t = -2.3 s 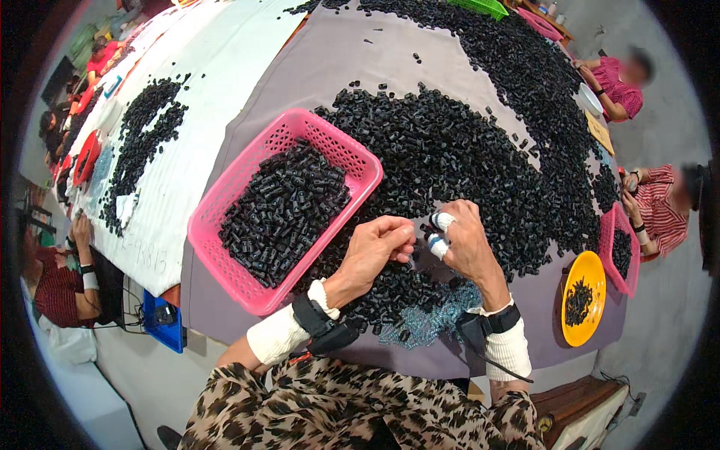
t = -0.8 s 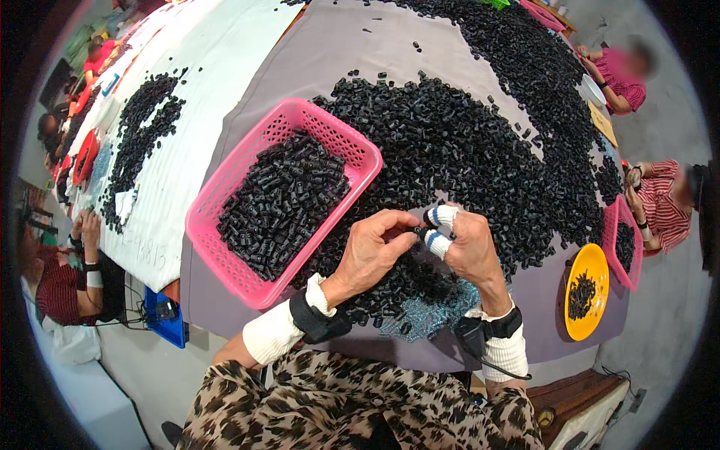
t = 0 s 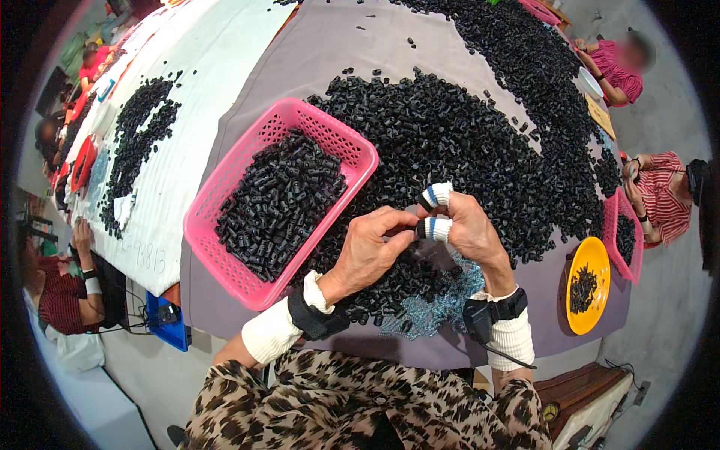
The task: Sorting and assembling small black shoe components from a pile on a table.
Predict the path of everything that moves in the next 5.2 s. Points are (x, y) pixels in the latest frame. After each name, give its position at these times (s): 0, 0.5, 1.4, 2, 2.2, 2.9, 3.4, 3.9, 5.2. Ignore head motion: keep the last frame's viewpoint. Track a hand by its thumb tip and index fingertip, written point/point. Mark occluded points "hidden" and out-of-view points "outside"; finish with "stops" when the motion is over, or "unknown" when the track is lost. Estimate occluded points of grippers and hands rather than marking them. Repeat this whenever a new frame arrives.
small black plastic shoe component: (413, 229) (406, 219) (415, 214) (418, 216) (419, 218) (422, 218) (423, 222) (425, 221) (419, 220)
right hand: (422, 225)/(420, 212) (421, 226)/(418, 223) (429, 230)/(429, 213) (440, 226)/(444, 209) (439, 225)/(444, 208) (434, 235)/(438, 220) (438, 238)/(437, 220) (438, 235)/(441, 218) (432, 241)/(433, 224)

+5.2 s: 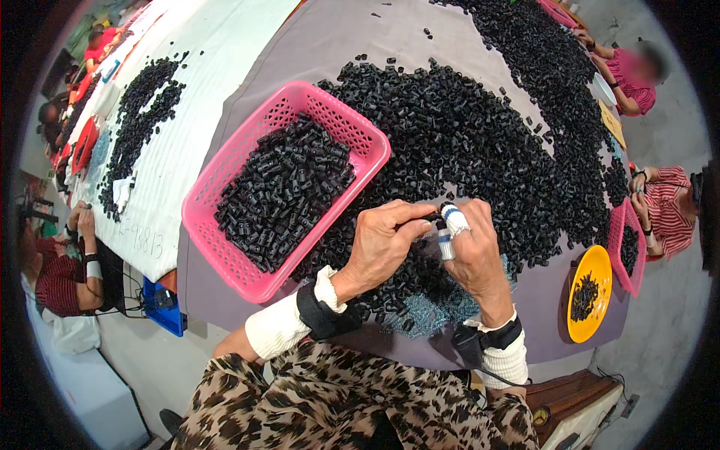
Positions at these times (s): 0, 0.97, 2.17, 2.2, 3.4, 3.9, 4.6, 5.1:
left hand: (423, 226)/(429, 209) (420, 226)/(427, 214) (429, 211)/(439, 221) (430, 211)/(440, 221) (420, 213)/(435, 228) (336, 191)/(366, 201) (433, 218)/(438, 218) (414, 213)/(424, 207)
right hand: (442, 240)/(446, 222) (444, 237)/(445, 224) (428, 226)/(439, 213) (429, 226)/(440, 214) (426, 237)/(437, 220) (478, 232)/(473, 221) (448, 231)/(450, 216) (450, 223)/(448, 208)

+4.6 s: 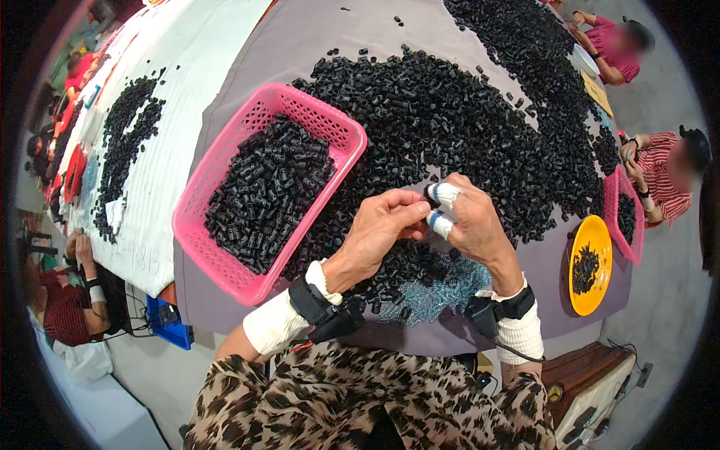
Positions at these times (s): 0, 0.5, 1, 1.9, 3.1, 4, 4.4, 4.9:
small black plastic shoe component: hidden (409, 203) (395, 200) (414, 214) (413, 215) (412, 211) (387, 186) (382, 192)
left hand: (419, 204)/(424, 203) (399, 200)/(409, 193) (383, 197)/(396, 193) (409, 218)/(416, 206) (410, 225)/(414, 208) (409, 218)/(416, 205) (385, 195)/(389, 181) (381, 201)/(382, 189)
right hand: (435, 214)/(436, 200) (437, 207)/(433, 192) (428, 221)/(426, 217) (430, 225)/(432, 210) (421, 209)/(417, 186) (420, 202)/(415, 189) (440, 186)/(434, 178) (416, 220)/(413, 212)

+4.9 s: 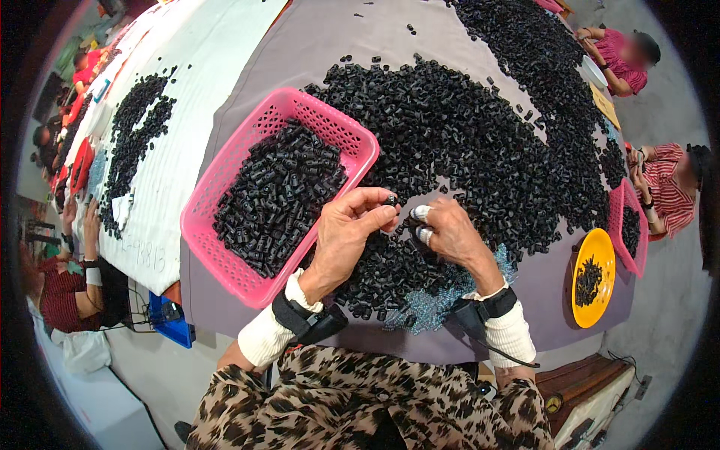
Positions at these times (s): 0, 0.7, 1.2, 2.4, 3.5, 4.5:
small black plastic shoe component: (391, 201) (396, 207) (407, 201) (424, 211) (425, 211) (418, 210)
left hand: (390, 210)/(392, 198) (392, 215)/(395, 205) (409, 209)/(410, 199) (425, 219)/(426, 204) (424, 220)/(428, 205) (418, 220)/(420, 207)
right hand: (423, 229)/(421, 221) (442, 217)/(440, 211) (444, 216)/(436, 201) (451, 217)/(457, 202) (447, 226)/(446, 208) (449, 216)/(449, 201)

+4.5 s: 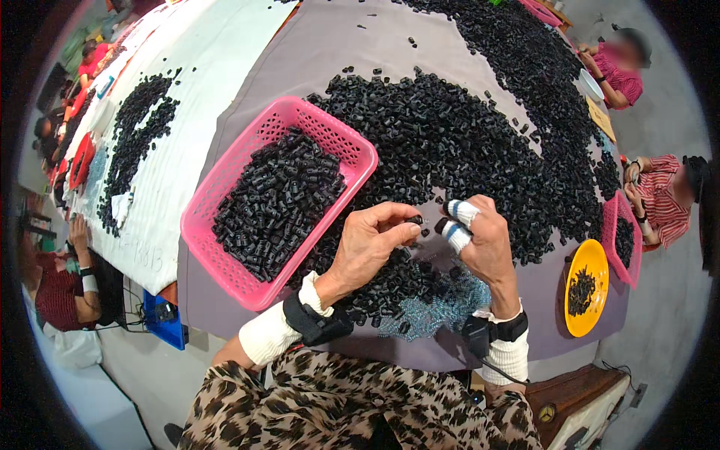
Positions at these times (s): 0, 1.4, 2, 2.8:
small black plastic shoe component: (415, 219) (428, 226) stops

